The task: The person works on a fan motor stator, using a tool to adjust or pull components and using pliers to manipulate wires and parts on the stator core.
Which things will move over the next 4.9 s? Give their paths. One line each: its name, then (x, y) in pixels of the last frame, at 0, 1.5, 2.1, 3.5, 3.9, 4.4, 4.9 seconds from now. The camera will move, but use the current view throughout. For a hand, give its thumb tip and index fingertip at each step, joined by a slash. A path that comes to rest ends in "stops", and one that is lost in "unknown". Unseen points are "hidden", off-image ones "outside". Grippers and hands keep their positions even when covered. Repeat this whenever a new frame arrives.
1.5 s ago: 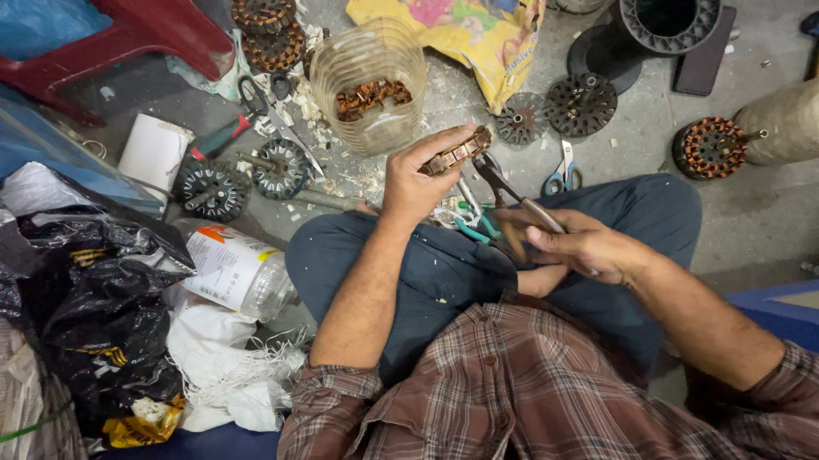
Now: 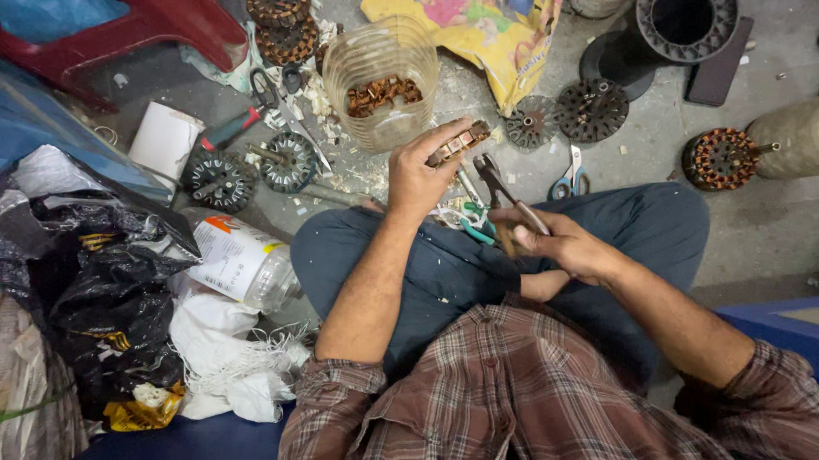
copper-wound fan stator: (458, 144) (464, 148) (468, 155) stops
left hand: (464, 156)/(466, 118) (472, 158)/(471, 124) (474, 165)/(479, 132) (474, 162)/(476, 131) (477, 166)/(480, 135) (475, 169)/(487, 135) (482, 165)/(483, 131)
right hand: (514, 232)/(494, 219) (520, 219)/(507, 216) (523, 231)/(504, 221) (522, 236)/(498, 224) (518, 233)/(504, 225) (518, 232)/(502, 244) (500, 231)/(511, 239)

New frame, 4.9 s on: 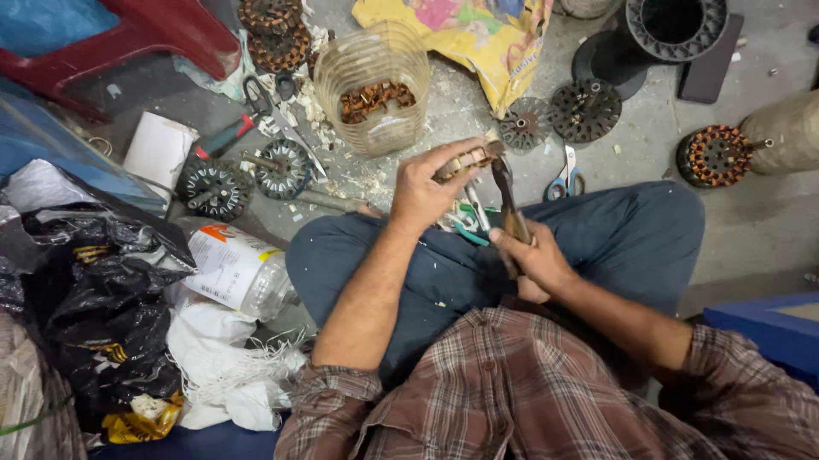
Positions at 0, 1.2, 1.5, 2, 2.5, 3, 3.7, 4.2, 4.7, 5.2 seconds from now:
brown-handled cutting pliers: (511, 211) (511, 211) (512, 209) (508, 200) (507, 205) (508, 202) (502, 195) (503, 206) (507, 205) (515, 214)
left hand: (477, 170)/(477, 137) (474, 172)/(478, 138) (470, 173)/(477, 137) (465, 163)/(464, 128) (468, 164)/(470, 133) (473, 167)/(474, 133) (465, 160)/(462, 128) (468, 163)/(467, 131) (471, 168)/(470, 135) (470, 175)/(478, 137)
right hand: (497, 234)/(508, 242) (517, 233)/(502, 240) (504, 233)/(507, 246) (516, 223)/(501, 225) (517, 229)/(495, 220) (510, 230)/(503, 216) (489, 217)/(499, 219) (511, 234)/(489, 221) (512, 234)/(508, 216) (502, 238)/(510, 249)

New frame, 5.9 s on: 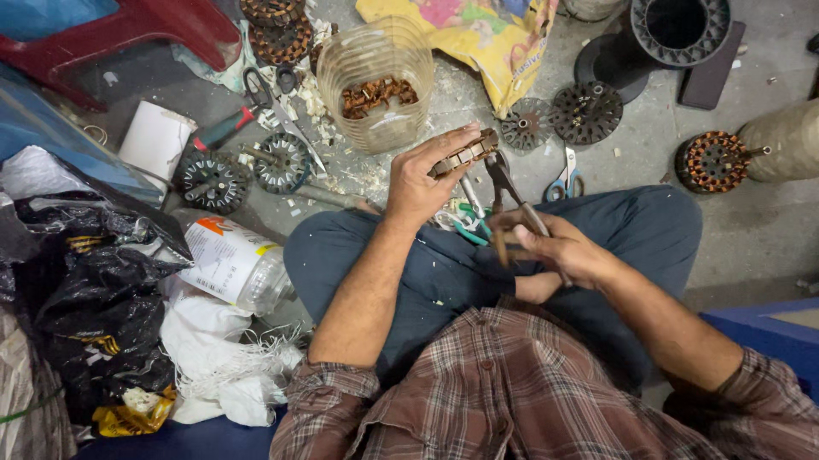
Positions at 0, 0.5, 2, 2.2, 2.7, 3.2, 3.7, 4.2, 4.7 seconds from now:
brown-handled cutting pliers: (511, 204) (510, 206) (500, 204) (501, 201) (503, 202) (517, 207) (503, 194) (493, 206) (500, 201)
right hand: (520, 229)/(496, 221) (519, 233)/(495, 221) (506, 231)/(488, 223) (507, 234)/(491, 211) (504, 232)/(509, 206) (514, 236)/(507, 243) (495, 218)/(507, 218) (500, 234)/(481, 221) (510, 230)/(493, 217)

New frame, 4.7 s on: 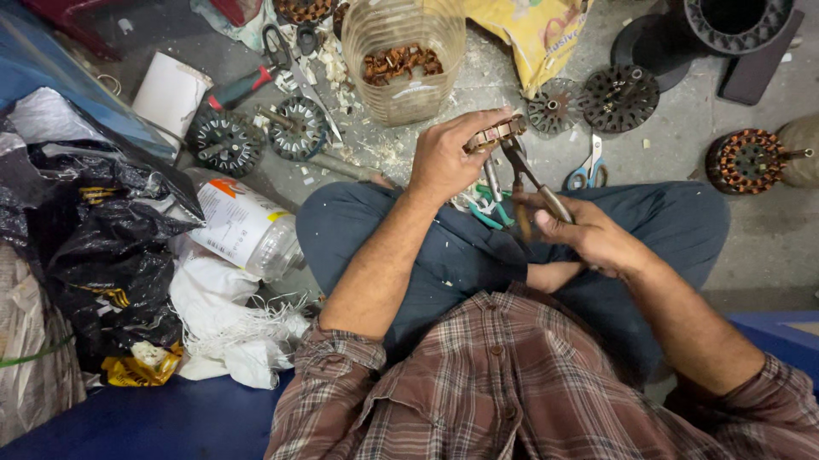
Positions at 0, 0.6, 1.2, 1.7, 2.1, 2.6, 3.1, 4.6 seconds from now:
copper-wound fan stator: (494, 134) (496, 139) (510, 148) (497, 139) (496, 132) (498, 135) (499, 136) (454, 120)
brown-handled cutting pliers: (529, 187) (530, 190) (547, 201) (537, 184) (541, 180) (538, 187) (538, 186) (600, 143)
left hand: (494, 145)/(504, 111) (493, 146)/(508, 116) (511, 157)/(531, 121) (499, 149)/(514, 113) (501, 143)/(510, 107) (498, 147)/(511, 110) (487, 147)/(512, 112) (455, 110)/(435, 88)
right hand: (537, 218)/(519, 202) (527, 217)/(520, 213) (523, 233)/(530, 239) (516, 211)/(531, 220) (533, 205)/(531, 203) (540, 223)/(518, 204) (536, 223)/(532, 199) (577, 195)/(585, 174)

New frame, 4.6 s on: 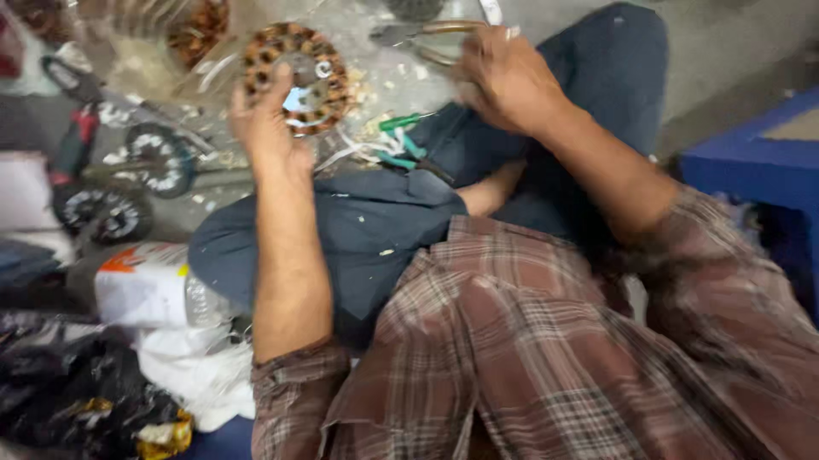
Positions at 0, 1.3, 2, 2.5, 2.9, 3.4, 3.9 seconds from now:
copper-wound fan stator: (296, 79) (240, 61) (248, 70) (282, 76) (247, 69) (251, 71) (270, 77)
brown-handled cutting pliers: (429, 38) (394, 84) stops
teal-handled long-nose pliers: (416, 158) (451, 145) (424, 83) (425, 130) (400, 130) (431, 94) (436, 99)
left hand: (285, 70)/(257, 54) (216, 91)/(195, 53) (211, 86)/(202, 50) (227, 86)/(243, 45) (216, 92)/(214, 54) (217, 87)/(208, 54) (252, 87)/(224, 45)
right hand: (462, 96)/(458, 70) (415, 182)/(397, 144) (380, 131)/(409, 120) (407, 131)/(425, 179) (368, 166)/(368, 187) (388, 141)/(406, 130) (396, 133)/(421, 154)

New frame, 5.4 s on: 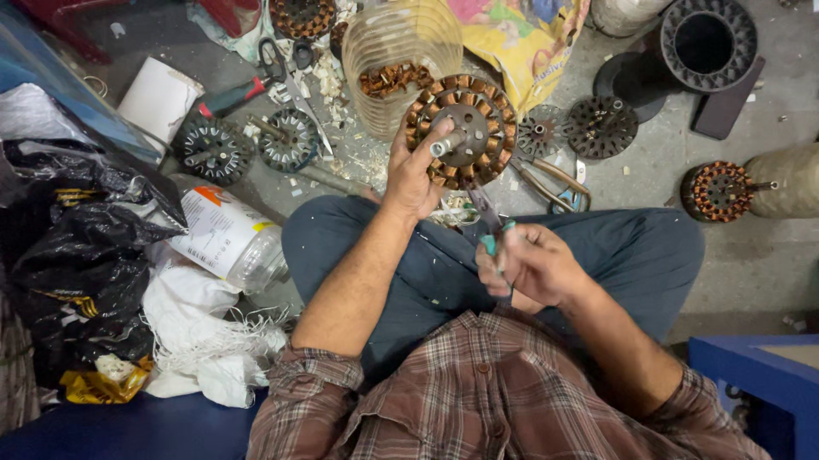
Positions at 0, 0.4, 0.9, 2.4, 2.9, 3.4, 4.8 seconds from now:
copper-wound fan stator: (461, 132) (462, 129) (443, 118) (464, 137) (464, 135) (461, 130) (448, 121)
teal-handled long-nose pliers: (491, 227) (485, 224) (486, 213) (518, 210) (499, 236) (486, 231) (519, 214)
left hand: (445, 129)/(437, 96) (445, 128)/(433, 91) (423, 122)/(400, 93) (453, 132)/(439, 100) (448, 127)/(433, 97) (446, 124)/(432, 96) (429, 123)/(411, 97)
right hand: (509, 236)/(501, 264) (480, 237)/(479, 250) (482, 235)/(475, 236) (512, 223)/(518, 246) (511, 250)/(490, 262) (517, 237)/(483, 259) (509, 232)/(506, 218)

